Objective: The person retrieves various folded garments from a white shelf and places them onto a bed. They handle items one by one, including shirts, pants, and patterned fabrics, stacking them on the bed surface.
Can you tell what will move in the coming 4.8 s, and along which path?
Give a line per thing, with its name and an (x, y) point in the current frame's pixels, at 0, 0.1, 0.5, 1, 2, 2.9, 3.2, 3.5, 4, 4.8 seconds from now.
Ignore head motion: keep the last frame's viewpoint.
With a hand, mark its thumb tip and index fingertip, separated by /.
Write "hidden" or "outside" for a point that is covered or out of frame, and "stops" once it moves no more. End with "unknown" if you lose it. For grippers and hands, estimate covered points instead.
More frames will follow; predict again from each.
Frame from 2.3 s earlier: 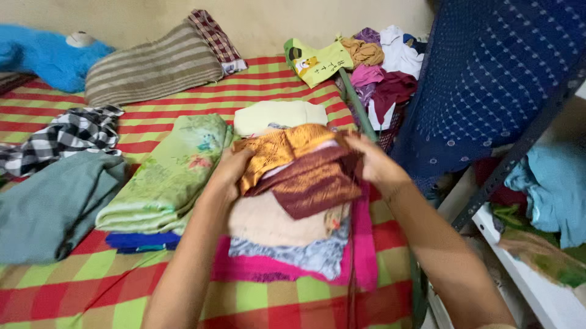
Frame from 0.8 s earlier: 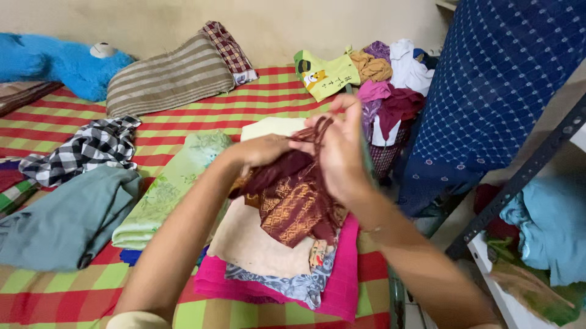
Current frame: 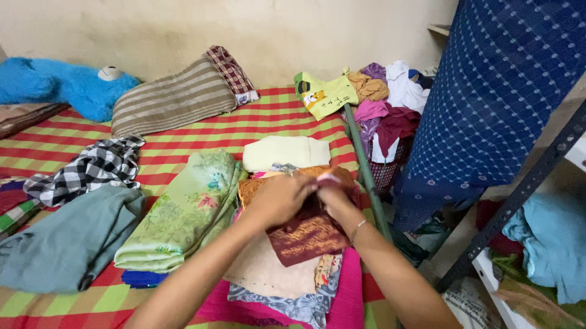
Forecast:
orange and maroon brocade garment: (300, 212) (304, 213) (300, 218) (302, 232) hidden hidden hidden hidden hidden hidden
left hand: (314, 189)/(313, 182) (317, 207)/(317, 189) (296, 229)/(312, 205) (302, 202)/(296, 180) outside outside outside outside outside outside
right hand: (318, 178)/(312, 179) (316, 185)/(312, 185) (320, 228)/(326, 221) (299, 226)/(301, 193) outside outside outside outside outside outside

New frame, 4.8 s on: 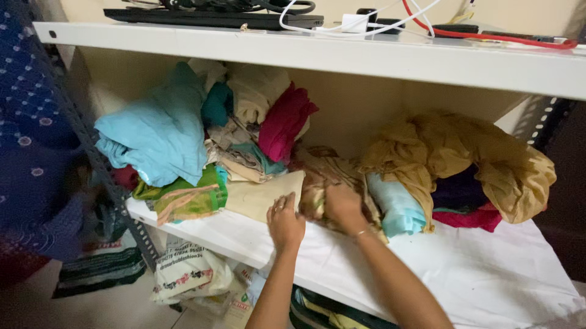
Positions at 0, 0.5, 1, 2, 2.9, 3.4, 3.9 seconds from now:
beige floral satin fabric: (334, 190) (349, 249) (323, 312) (333, 325) hidden hidden hidden
left hand: (297, 214)/(291, 194) (323, 247)/(295, 222) outside/(295, 306) outside unknown
right hand: (335, 204)/(336, 202) (353, 240)/(353, 219) (337, 322)/(338, 278) (332, 261)/(339, 265) outside unknown

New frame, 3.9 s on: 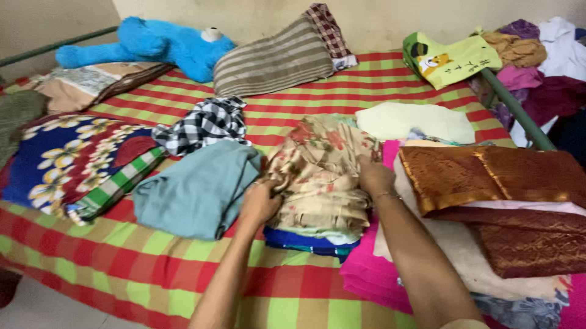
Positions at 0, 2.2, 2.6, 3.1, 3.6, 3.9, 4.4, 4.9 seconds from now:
right hand: (360, 172)/(362, 158) outside unknown

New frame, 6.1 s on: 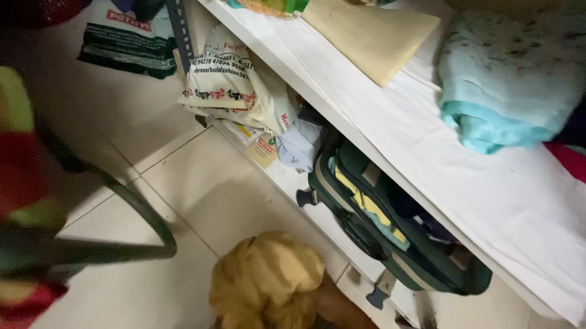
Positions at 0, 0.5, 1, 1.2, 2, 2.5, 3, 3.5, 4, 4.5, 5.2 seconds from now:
mustard yellow cloth: (267, 281) (293, 144) (301, 157) stops
pale blue floral fabric: (513, 80) (513, 80) (513, 80) (513, 80) (445, 101) (431, 120) (414, 141) (410, 176) (467, 174) outside hidden
left hand: (261, 270)/(269, 252) (299, 177)/(283, 156) (301, 198)/(294, 179) (335, 227)/(333, 205) (382, 132)/(378, 117) (399, 118)/(374, 117) (391, 111)/(364, 108) (397, 115)/(371, 119) (408, 114)/(407, 97) outside unknown
right hand: (306, 256)/(303, 240) (324, 147)/(337, 141) (309, 216)/(312, 187) (339, 252)/(330, 222) (458, 114)/(493, 131) (452, 128)/(432, 132) (470, 117)/(477, 133) (471, 134)/(453, 135) (511, 142)/(493, 116) (376, 303)/(370, 233) unknown

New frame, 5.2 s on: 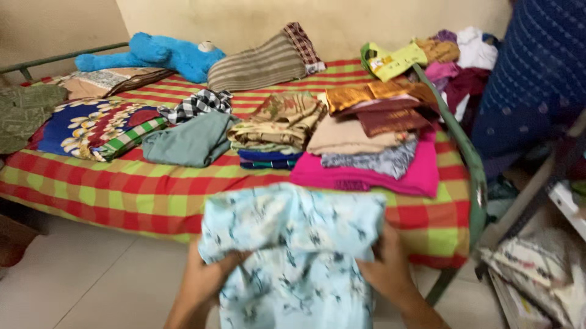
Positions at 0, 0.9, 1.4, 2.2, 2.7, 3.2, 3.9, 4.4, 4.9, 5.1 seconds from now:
pale blue floral fabric: (293, 256) (264, 130) (267, 94) stops
purple pants: hidden hidden hidden hidden hidden hidden outside outside (416, 328) (353, 295)
left hand: (248, 248)/(246, 226) (274, 134)/(266, 124) (327, 222)/(317, 189) outside outside outside outside (493, 269)/(551, 284) outside/(338, 310) (287, 321)/(275, 286)
right hand: (352, 243)/(353, 217) (294, 134)/(293, 125) (344, 225)/(337, 190) outside unknown

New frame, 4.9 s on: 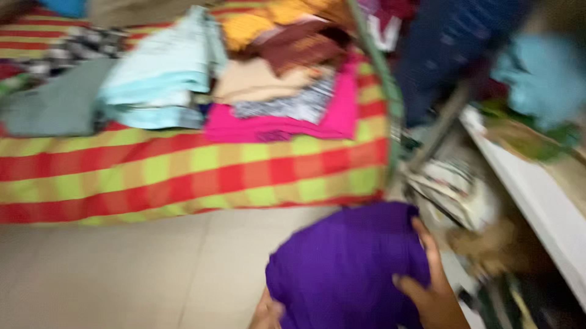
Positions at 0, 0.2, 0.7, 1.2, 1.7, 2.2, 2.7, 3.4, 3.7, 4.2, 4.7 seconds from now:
purple pants: (353, 270) (297, 248) (168, 132) (135, 103) (111, 111) (111, 111) hidden hidden hidden hidden hidden
plain sky blue garment: (542, 78) (542, 78) (542, 78) (542, 78) (542, 78) (542, 78) (542, 78) (542, 78) (520, 96) (518, 95) (479, 64)
left hand: (259, 292)/(282, 266) (232, 284)/(218, 253) (95, 104)/(63, 83) (101, 83)/(85, 68) (152, 77)/(148, 67) (357, 76)/(365, 63) (518, 155)/(524, 153) (463, 116)/(458, 105) (452, 116)/(452, 105) (449, 116)/(445, 108) (446, 58)/(465, 74)
right hand: (398, 277)/(417, 224) (340, 245)/(356, 196) (189, 91)/(173, 54) (145, 106)/(138, 82) (165, 99)/(157, 68) (349, 114)/(365, 78) (496, 166)/(525, 152) (472, 110)/(519, 77) (474, 110)/(511, 84) (508, 111)/(526, 94) (455, 104)/(467, 74)

